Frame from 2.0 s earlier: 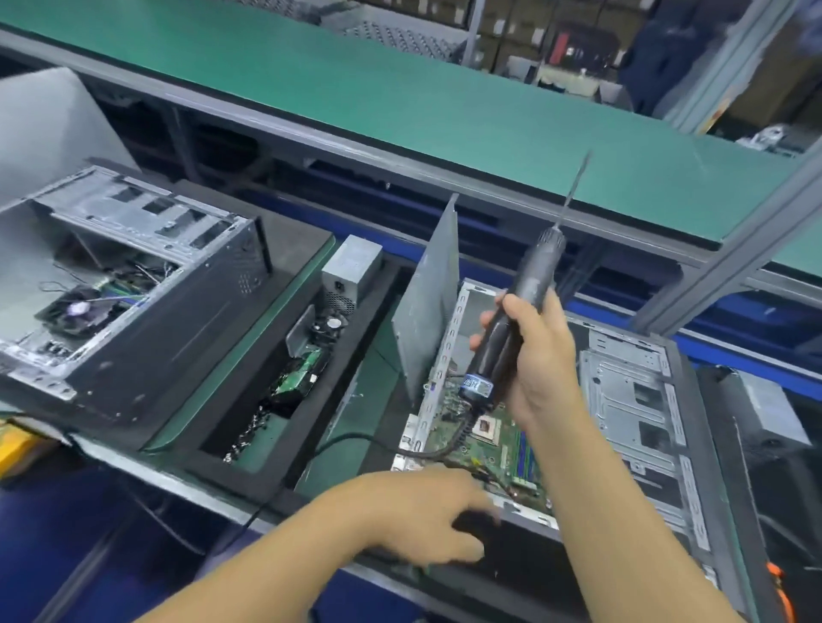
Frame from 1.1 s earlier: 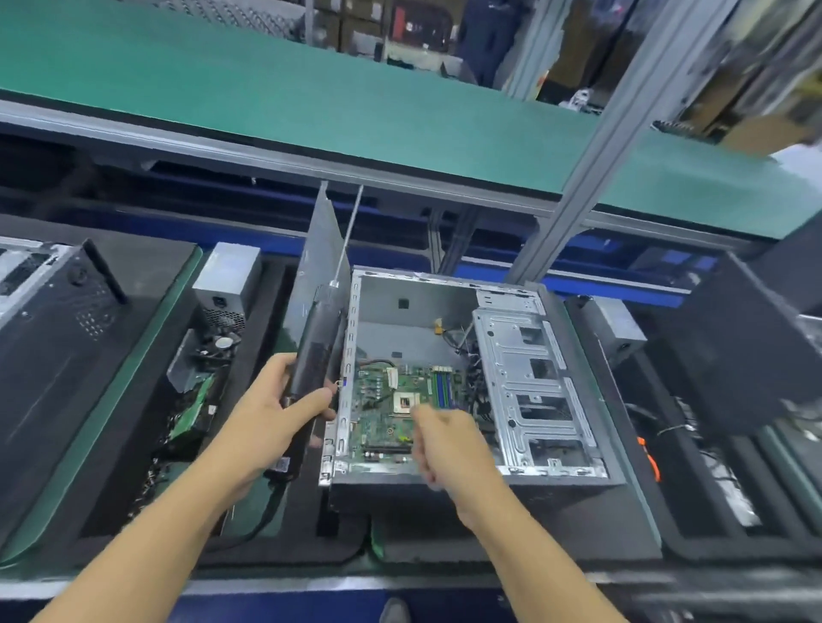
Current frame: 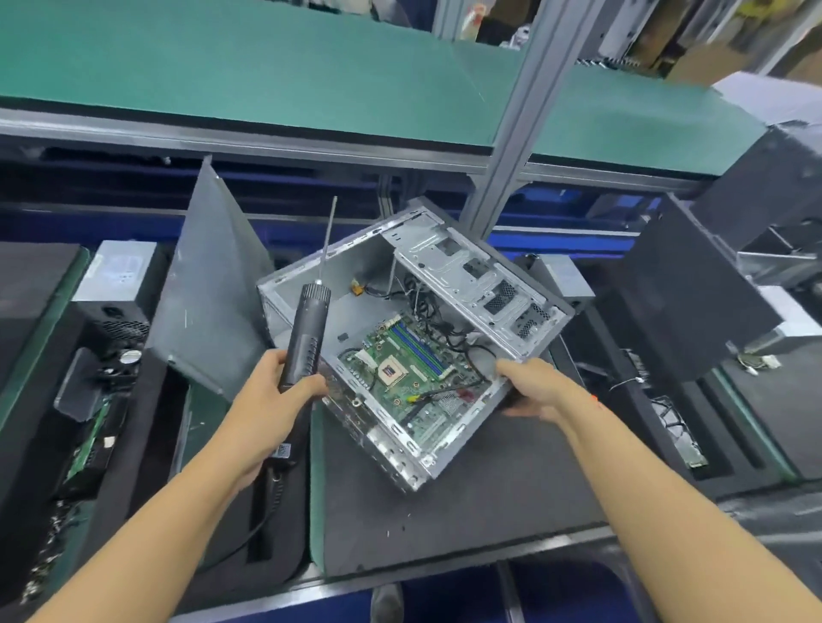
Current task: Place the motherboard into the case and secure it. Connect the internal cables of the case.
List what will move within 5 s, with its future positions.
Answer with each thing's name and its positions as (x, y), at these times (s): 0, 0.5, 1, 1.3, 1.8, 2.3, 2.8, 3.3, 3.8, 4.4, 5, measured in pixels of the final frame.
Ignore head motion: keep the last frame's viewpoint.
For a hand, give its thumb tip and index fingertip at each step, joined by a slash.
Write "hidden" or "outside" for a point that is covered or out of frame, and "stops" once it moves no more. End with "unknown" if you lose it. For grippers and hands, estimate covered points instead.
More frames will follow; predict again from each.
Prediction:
black electric screwdriver: (303, 353) (302, 315) (297, 377) (300, 406) (316, 413) (313, 417) (350, 432) hidden hidden hidden hidden
open computer case with motherboard: (414, 340) (438, 339) (438, 331) stops
left hand: (325, 376)/(313, 359) (313, 335)/(306, 318) (315, 387)/(304, 380) (314, 413)/(290, 404) (313, 420)/(299, 419) (316, 414)/(289, 412) (404, 306)/(407, 299) (529, 345)/(541, 342) (631, 356)/(641, 355) (620, 377)/(621, 380) (633, 366)/(640, 358)
right hand: (489, 374)/(490, 377) (529, 331)/(554, 324) (531, 316)/(528, 301) (524, 327)/(542, 303) (469, 367)/(458, 376) (473, 365)/(462, 374) (489, 377)/(483, 377) (628, 350)/(618, 350) (622, 458)/(611, 454) (605, 447)/(601, 452) (614, 365)/(618, 363)

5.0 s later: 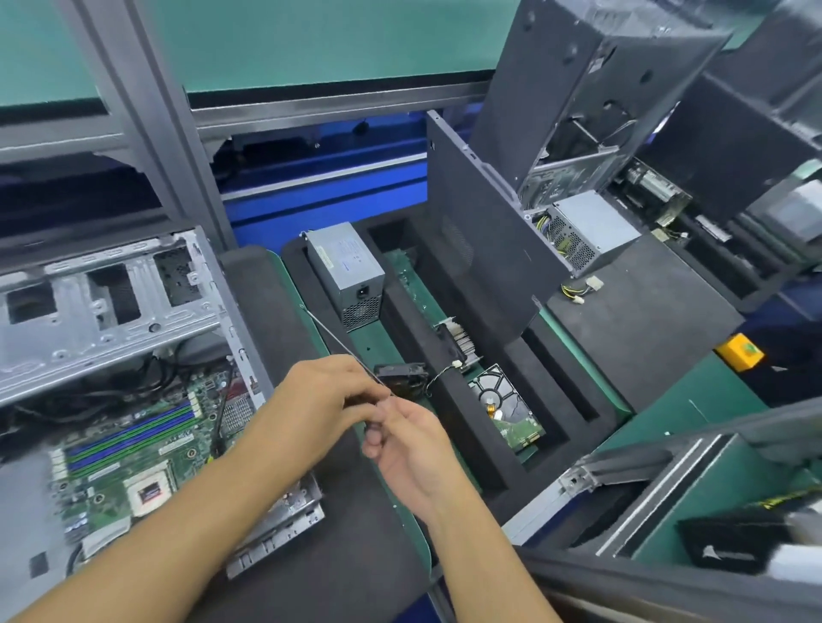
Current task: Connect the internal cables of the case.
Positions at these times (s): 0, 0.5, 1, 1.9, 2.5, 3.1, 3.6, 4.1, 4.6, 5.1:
long screwdriver with orange and black handle: (360, 362) (413, 419) (422, 393) (264, 357) (170, 278) (139, 280) (140, 284) (176, 282) (191, 259) (129, 150)
left hand: (380, 415)/(387, 401) (155, 411)/(154, 400) outside (36, 417)/(47, 421) (43, 445)/(27, 450) (49, 431)/(46, 433) (47, 432)/(50, 435) (44, 423)/(47, 427) (51, 431)/(41, 435) (41, 430)/(47, 433)
right hand: (372, 406)/(368, 409) (416, 424)/(424, 406) (413, 403)/(415, 387) (249, 366)/(235, 334) (128, 268)/(159, 258) (90, 271)/(132, 262) (94, 275)/(128, 263) (135, 271)/(168, 262) (152, 240)/(185, 226) outside/(107, 115)

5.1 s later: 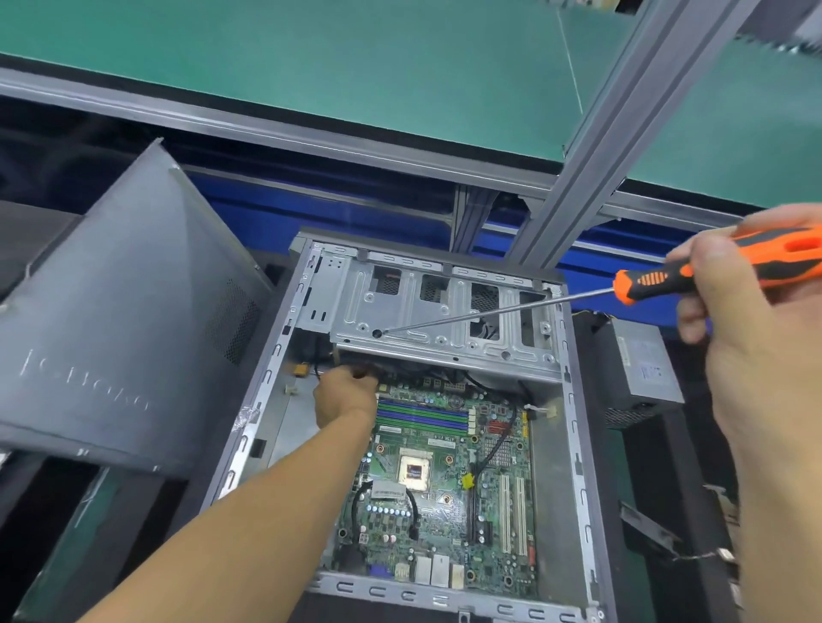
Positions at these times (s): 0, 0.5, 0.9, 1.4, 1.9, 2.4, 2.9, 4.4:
long screwdriver with orange and black handle: (713, 267) (531, 214) (406, 232) (390, 234) (377, 229) (370, 233) (386, 232) (392, 234)
right hand: (722, 225)/(707, 232) (487, 205)/(551, 163) (368, 235)/(396, 197) (354, 238)/(379, 205) (341, 233)/(371, 202) (338, 234)/(365, 206) (352, 230)/(384, 204) (348, 241)/(376, 210)

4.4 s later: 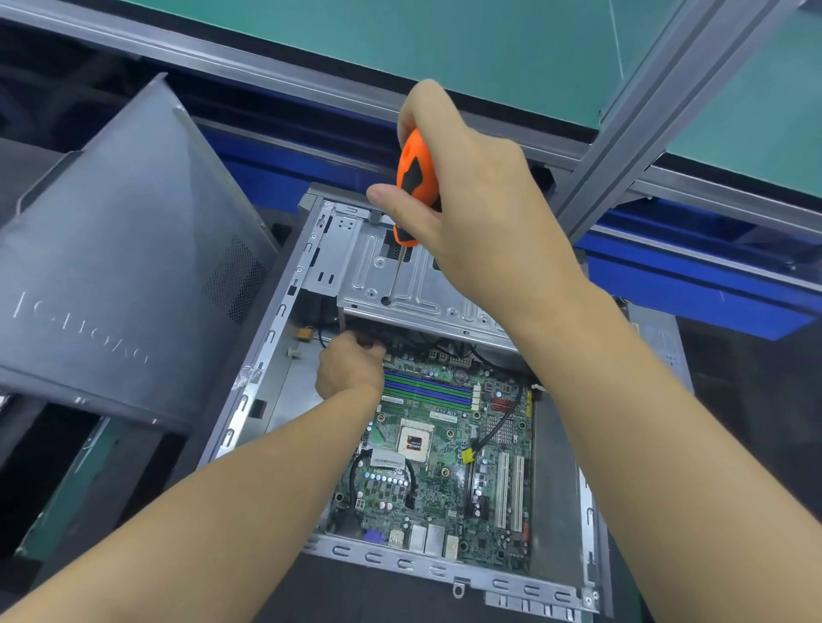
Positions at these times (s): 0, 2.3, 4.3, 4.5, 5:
long screwdriver with orange and black handle: (414, 188) (422, 178) (400, 185) (414, 203) (402, 204)
left hand: (375, 341)/(371, 345) (349, 349)/(369, 346) stops
right hand: (365, 192)/(398, 159) (376, 177)/(398, 128) (385, 139)/(404, 155) (377, 143)/(409, 149) (373, 139)/(392, 145)

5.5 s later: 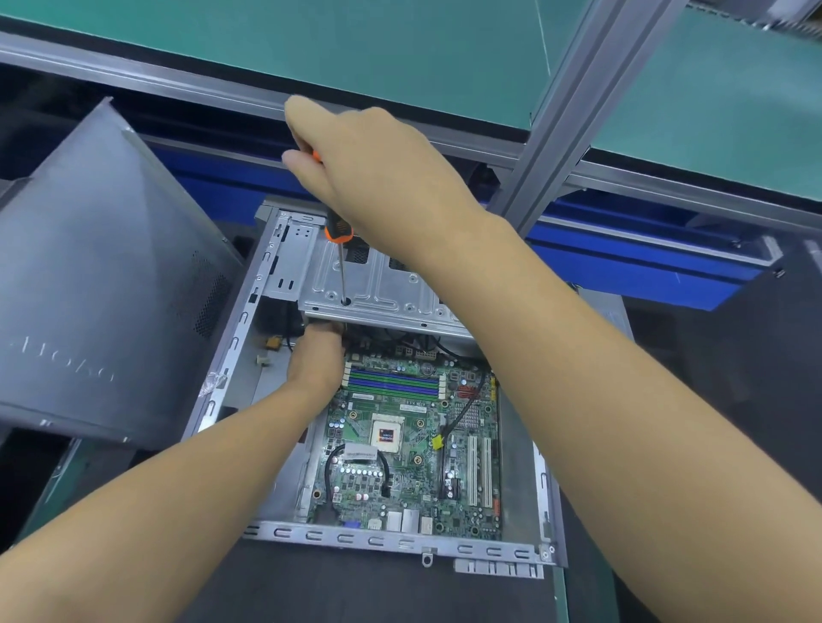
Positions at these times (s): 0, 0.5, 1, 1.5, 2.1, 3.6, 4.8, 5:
long screwdriver with orange and black handle: (333, 212) (344, 201) (339, 200) (344, 215) (344, 226) (336, 219) stops
left hand: (324, 349)/(333, 354) (316, 353)/(330, 354) (315, 359)/(332, 353) (322, 358)/(335, 357) (330, 366)/(333, 362) (330, 363)/(334, 347) (336, 364)/(338, 343) (336, 369)/(339, 344)
right hand: (297, 143)/(320, 143) (306, 141)/(331, 142) (321, 169)/(332, 164) (301, 159)/(336, 158) (318, 153)/(345, 159) (295, 163)/(337, 159) (294, 155)/(335, 152) (326, 169)/(333, 163)

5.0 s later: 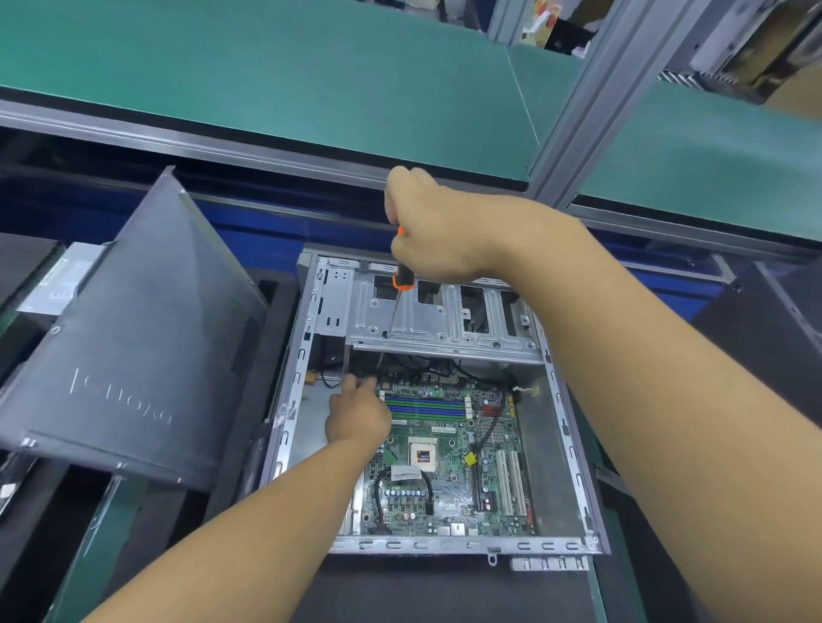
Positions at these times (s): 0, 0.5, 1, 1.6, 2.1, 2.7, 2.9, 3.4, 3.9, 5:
long screwdriver with orange and black handle: (405, 265) (404, 265) (403, 261) (423, 233) (643, 230) (625, 442) (619, 511) (628, 610) (562, 537) hidden
left hand: (370, 398)/(368, 374) (369, 396)/(363, 382) (369, 395)/(362, 381) (373, 396)/(369, 386) (388, 366)/(391, 359) (481, 333)/(487, 346) (571, 372)/(573, 388) (568, 441)/(580, 465) (483, 472)/(474, 490) (387, 545)/(322, 573)
right hand: (401, 229)/(405, 224) (401, 234)/(406, 228) (404, 244)/(409, 231) (398, 218)/(423, 205) (669, 165)/(680, 232) (630, 445)/(629, 427) (619, 519)/(587, 478) (621, 574)/(617, 575) (553, 539)/(557, 536) (462, 571)/(460, 563)

